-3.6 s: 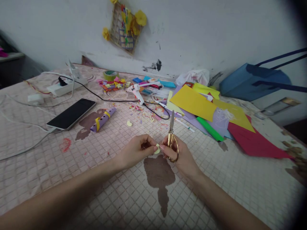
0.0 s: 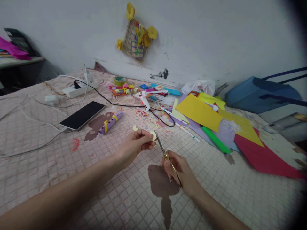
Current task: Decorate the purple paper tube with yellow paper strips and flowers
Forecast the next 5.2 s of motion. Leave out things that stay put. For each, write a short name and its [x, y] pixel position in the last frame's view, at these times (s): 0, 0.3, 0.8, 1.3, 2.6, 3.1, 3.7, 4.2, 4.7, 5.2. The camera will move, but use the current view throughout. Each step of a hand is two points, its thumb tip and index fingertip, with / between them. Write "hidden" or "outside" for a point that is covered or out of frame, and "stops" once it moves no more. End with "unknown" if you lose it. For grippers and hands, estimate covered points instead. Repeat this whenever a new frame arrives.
gold-handled scissors: [166, 156] [166, 156] [166, 156] [170, 151] [169, 152] [166, 156] stops
right hand: [162, 160]/[168, 169] [161, 160]/[168, 169] [161, 160]/[167, 168] [166, 154]/[171, 164] [165, 159]/[172, 166] [161, 161]/[168, 168] stops

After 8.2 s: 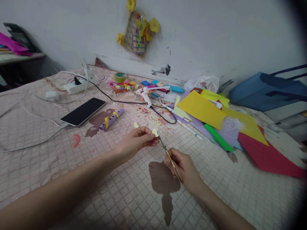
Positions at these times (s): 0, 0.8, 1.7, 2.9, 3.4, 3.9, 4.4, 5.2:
gold-handled scissors: [167, 152] [168, 152] [168, 153] [171, 148] [180, 141] [178, 141] [178, 142] [167, 154]
folded pale yellow paper cutout: [155, 132] [154, 131] [155, 134] [154, 133] [165, 151] [166, 150] [161, 144] [152, 131]
left hand: [156, 135]/[153, 137] [153, 132]/[150, 134] [155, 133]/[151, 135] [154, 132]/[151, 134] [166, 151]/[162, 153] [167, 154]/[163, 154] [163, 147]/[159, 148] [153, 133]/[151, 135]
right hand: [163, 158]/[170, 166] [164, 157]/[171, 166] [165, 158]/[172, 167] [171, 150]/[171, 162] [168, 151]/[172, 150] [168, 153]/[171, 152] [171, 149]/[173, 154] [163, 157]/[170, 167]

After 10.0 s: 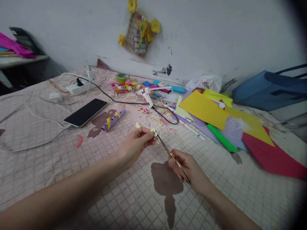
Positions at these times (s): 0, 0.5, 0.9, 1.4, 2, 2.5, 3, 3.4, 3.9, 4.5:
gold-handled scissors: [170, 155] [171, 152] [169, 154] [168, 154] [169, 152] [180, 141] [180, 142] [171, 151] [168, 154] [166, 154]
folded pale yellow paper cutout: [154, 132] [155, 133] [155, 132] [155, 132] [155, 133] [163, 145] [165, 150] [157, 135] [154, 133] [153, 133]
left hand: [155, 133]/[152, 135] [156, 135]/[154, 136] [157, 134]/[154, 137] [156, 135]/[153, 137] [157, 135]/[154, 138] [166, 147]/[162, 149] [168, 150]/[161, 153] [159, 136]/[155, 140] [156, 134]/[154, 139] [155, 133]/[153, 139]
right hand: [166, 159]/[174, 169] [169, 158]/[173, 167] [164, 159]/[171, 169] [164, 158]/[169, 168] [166, 156]/[171, 167] [168, 152]/[172, 149] [170, 152]/[173, 151] [167, 158]/[172, 165] [163, 159]/[168, 167] [161, 160]/[167, 167]

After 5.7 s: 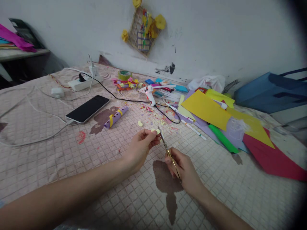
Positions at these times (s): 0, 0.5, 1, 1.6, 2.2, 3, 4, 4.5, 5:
gold-handled scissors: [168, 151] [179, 143] [183, 135] stops
folded pale yellow paper cutout: [156, 131] [161, 135] [167, 143] [169, 147] [169, 147] [170, 152] [165, 158] [167, 155] [172, 149]
small pale yellow paper cutout: [140, 123] [140, 123] [140, 123] [140, 123] [140, 123] [140, 123] [141, 123] [146, 128] [161, 147]
left hand: [158, 132]/[156, 136] [163, 136]/[159, 139] [168, 146]/[165, 148] [171, 153]/[168, 149] [169, 149]/[167, 150] [168, 149]/[165, 151] [142, 124]/[140, 124] [147, 128]/[147, 125] [164, 146]/[165, 145]
right hand: [164, 156]/[170, 165] [174, 147]/[179, 153] [176, 148]/[170, 144] [173, 152]/[173, 158] [175, 146]/[172, 153] [170, 153]/[171, 158] [168, 158]/[169, 163] [169, 154]/[171, 159] [173, 149]/[173, 155]

